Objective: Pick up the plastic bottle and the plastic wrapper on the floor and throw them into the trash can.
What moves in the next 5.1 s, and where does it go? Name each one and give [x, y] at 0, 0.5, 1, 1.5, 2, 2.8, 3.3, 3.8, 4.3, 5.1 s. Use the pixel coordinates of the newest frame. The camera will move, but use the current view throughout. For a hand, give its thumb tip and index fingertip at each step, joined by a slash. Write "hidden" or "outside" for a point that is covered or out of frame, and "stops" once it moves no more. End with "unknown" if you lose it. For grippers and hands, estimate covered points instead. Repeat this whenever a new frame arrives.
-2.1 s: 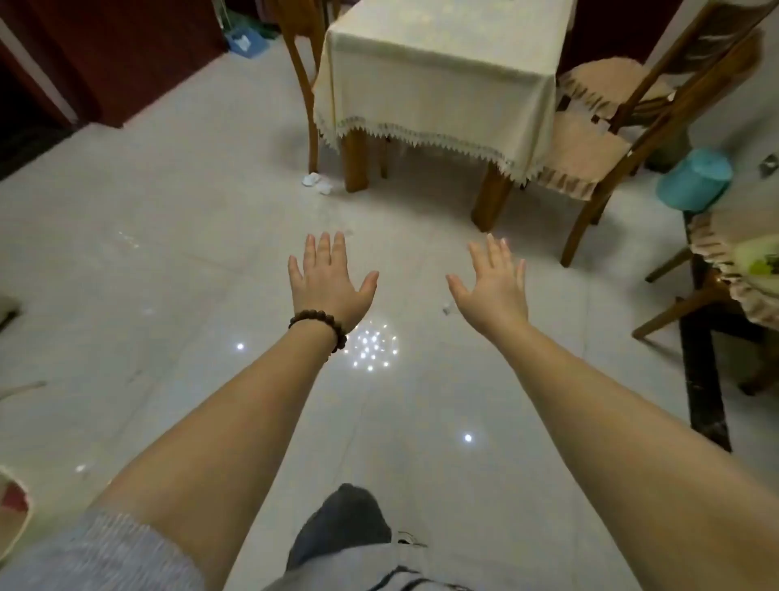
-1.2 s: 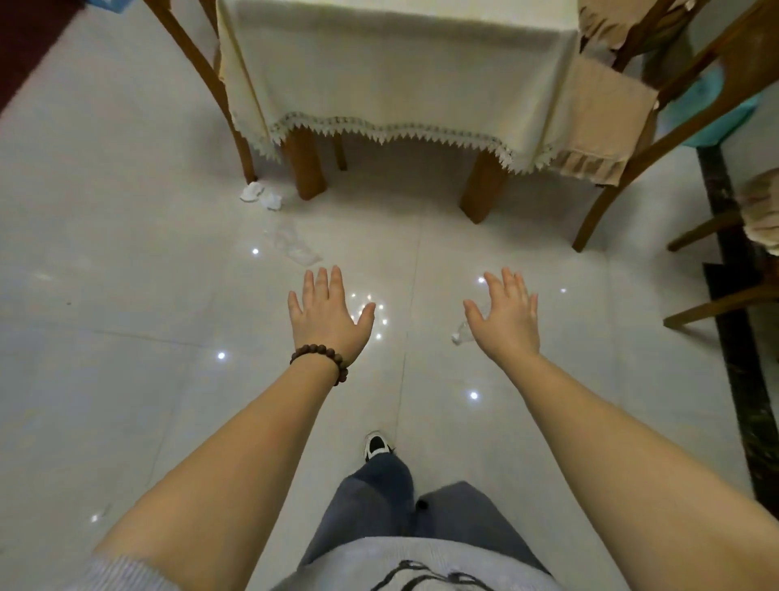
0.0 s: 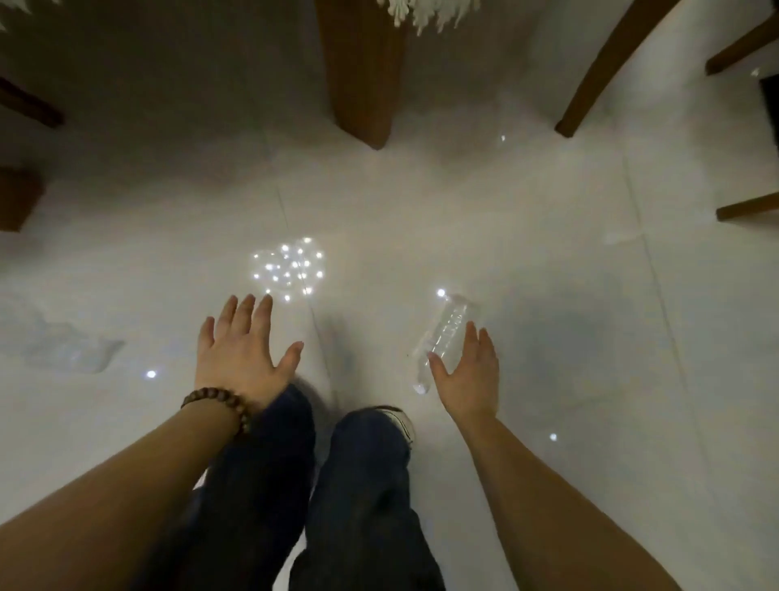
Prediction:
clear plastic bottle: [443, 340] [443, 338] [424, 320] outside outside [47, 291] [63, 286] outside hidden hidden
clear plastic wrapper: [58, 340] [58, 340] [58, 340] [58, 340] [58, 340] [58, 340] [34, 311] outside hidden hidden
left hand: [297, 334]/[264, 292] [309, 287]/[284, 253] [164, 323]/[106, 281] unknown
right hand: [432, 349]/[475, 322] [427, 332]/[472, 309] [390, 322]/[444, 247] unknown

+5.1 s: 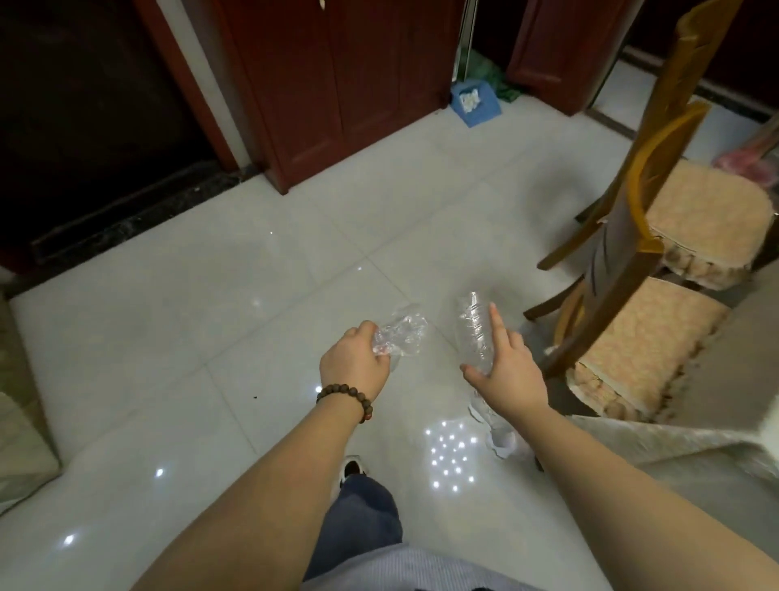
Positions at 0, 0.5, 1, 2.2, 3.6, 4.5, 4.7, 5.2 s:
clear plastic bottle: [484, 362] [451, 249] [524, 139] [621, 12] outside [751, 151] stops
clear plastic wrapper: [400, 333] [373, 211] [470, 100] outside outside [751, 143] [753, 157] [749, 163]
left hand: [377, 343]/[375, 331] [353, 214]/[351, 212] [454, 96]/[454, 94] outside outside [754, 132]/[758, 134] [757, 149]/[761, 148] [763, 141]/[770, 141]
right hand: [461, 359]/[497, 300] [430, 240]/[468, 193] [508, 125]/[550, 90] [616, 1]/outside outside [766, 150]/[777, 161] [765, 153]/[775, 164] [771, 149]/outside

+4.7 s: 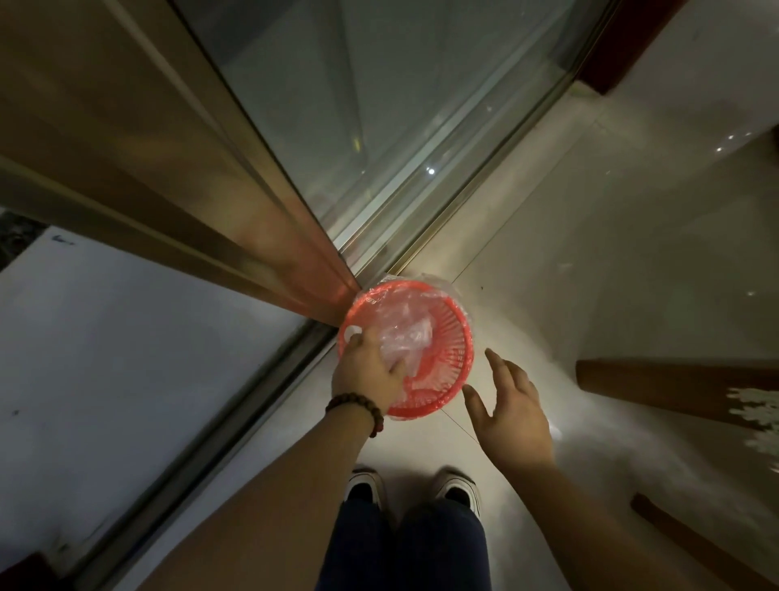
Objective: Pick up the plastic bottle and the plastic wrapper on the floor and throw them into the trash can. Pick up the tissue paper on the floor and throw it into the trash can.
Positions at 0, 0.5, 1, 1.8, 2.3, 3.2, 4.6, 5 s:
left hand: [405, 359]/[379, 326] [417, 380]/[387, 331] unknown
right hand: [466, 383]/[490, 347] [480, 391]/[507, 350] unknown

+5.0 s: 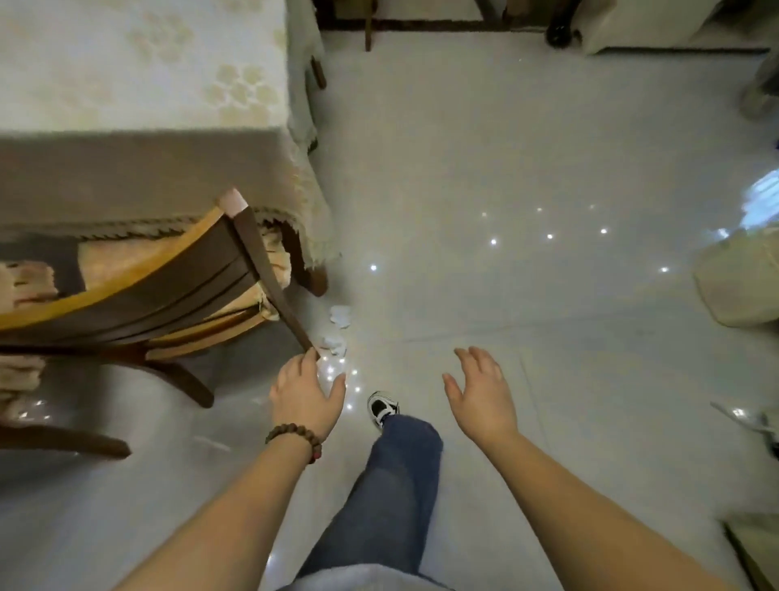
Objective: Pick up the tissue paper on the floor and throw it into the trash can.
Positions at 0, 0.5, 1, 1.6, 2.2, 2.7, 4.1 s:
crumpled white tissue: [332, 347] [332, 347] [332, 347] [332, 347] [341, 351] [353, 340] outside
crumpled white tissue: [340, 316] [340, 316] [340, 316] [341, 319] [342, 327] [350, 300] outside
left hand: [340, 370]/[312, 345] [345, 281]/[318, 277] [354, 312]/[327, 313] [345, 337]/[324, 329] [346, 336]/[338, 346] [357, 318]/[349, 329] outside
right hand: [447, 372]/[459, 348] [414, 253]/[412, 238] [380, 285]/[374, 276] [339, 313]/[333, 304] [346, 325]/[342, 319] [356, 297]/[354, 290] outside

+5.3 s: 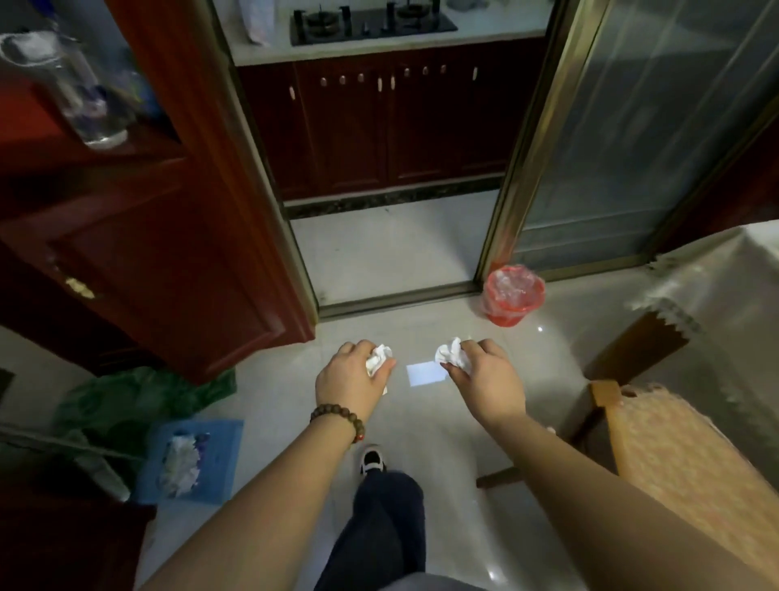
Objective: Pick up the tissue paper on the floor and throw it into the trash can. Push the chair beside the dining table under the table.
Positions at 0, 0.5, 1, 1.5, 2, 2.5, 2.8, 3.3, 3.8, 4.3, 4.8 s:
crumpled white tissue: [379, 359] [445, 261] [503, 268] [511, 298] stops
crumpled white tissue: [453, 355] [510, 291] [546, 304] [536, 312] [522, 294] stops
left hand: [392, 356]/[377, 353] [454, 215]/[443, 222] [526, 223]/[514, 225] [514, 253]/[513, 245] [503, 250]/[502, 238] [532, 204]/[533, 194] [548, 175]/[555, 165] [583, 200]/[604, 188] [628, 286]/[662, 264] [666, 476]/[715, 436] [714, 558]/[736, 492]
right hand: [446, 362]/[460, 355] [497, 246]/[507, 249] [549, 249]/[552, 257] [538, 269]/[543, 273] [523, 258]/[551, 260] [562, 215]/[585, 223] [581, 198]/[610, 206] [600, 223]/[637, 235] [665, 303]/[741, 325] outside outside

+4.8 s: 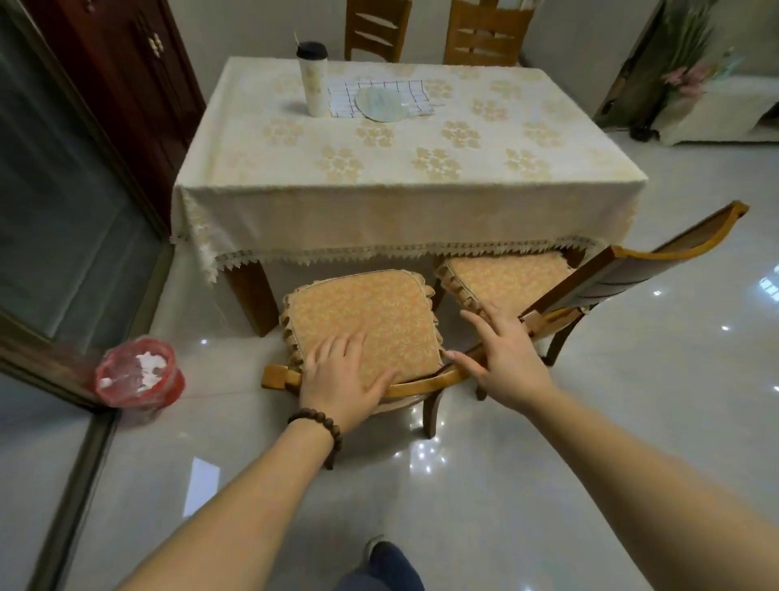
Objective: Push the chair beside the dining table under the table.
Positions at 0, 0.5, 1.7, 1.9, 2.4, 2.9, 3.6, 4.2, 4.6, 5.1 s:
wooden chair with orange cushion: [371, 359] [378, 365] [333, 309] [329, 299] [337, 275] [340, 252] [324, 235] [320, 222] [302, 214] [302, 214]
left hand: [397, 363]/[363, 323] [394, 394]/[363, 374] [275, 280]/[246, 270] [274, 266]/[245, 257] [305, 225]/[280, 219] [316, 203]/[293, 198] [298, 186]/[276, 183] [302, 178]/[283, 159] [351, 164]/[341, 152] [473, 215]/[468, 201]
right hand: [448, 349]/[462, 304] [463, 382]/[456, 355] [361, 293]/[359, 278] [356, 278]/[355, 265] [380, 229]/[376, 217] [382, 206]/[377, 194] [362, 195]/[355, 184] [344, 184]/[340, 156] [381, 180]/[393, 162] [498, 233]/[521, 216]

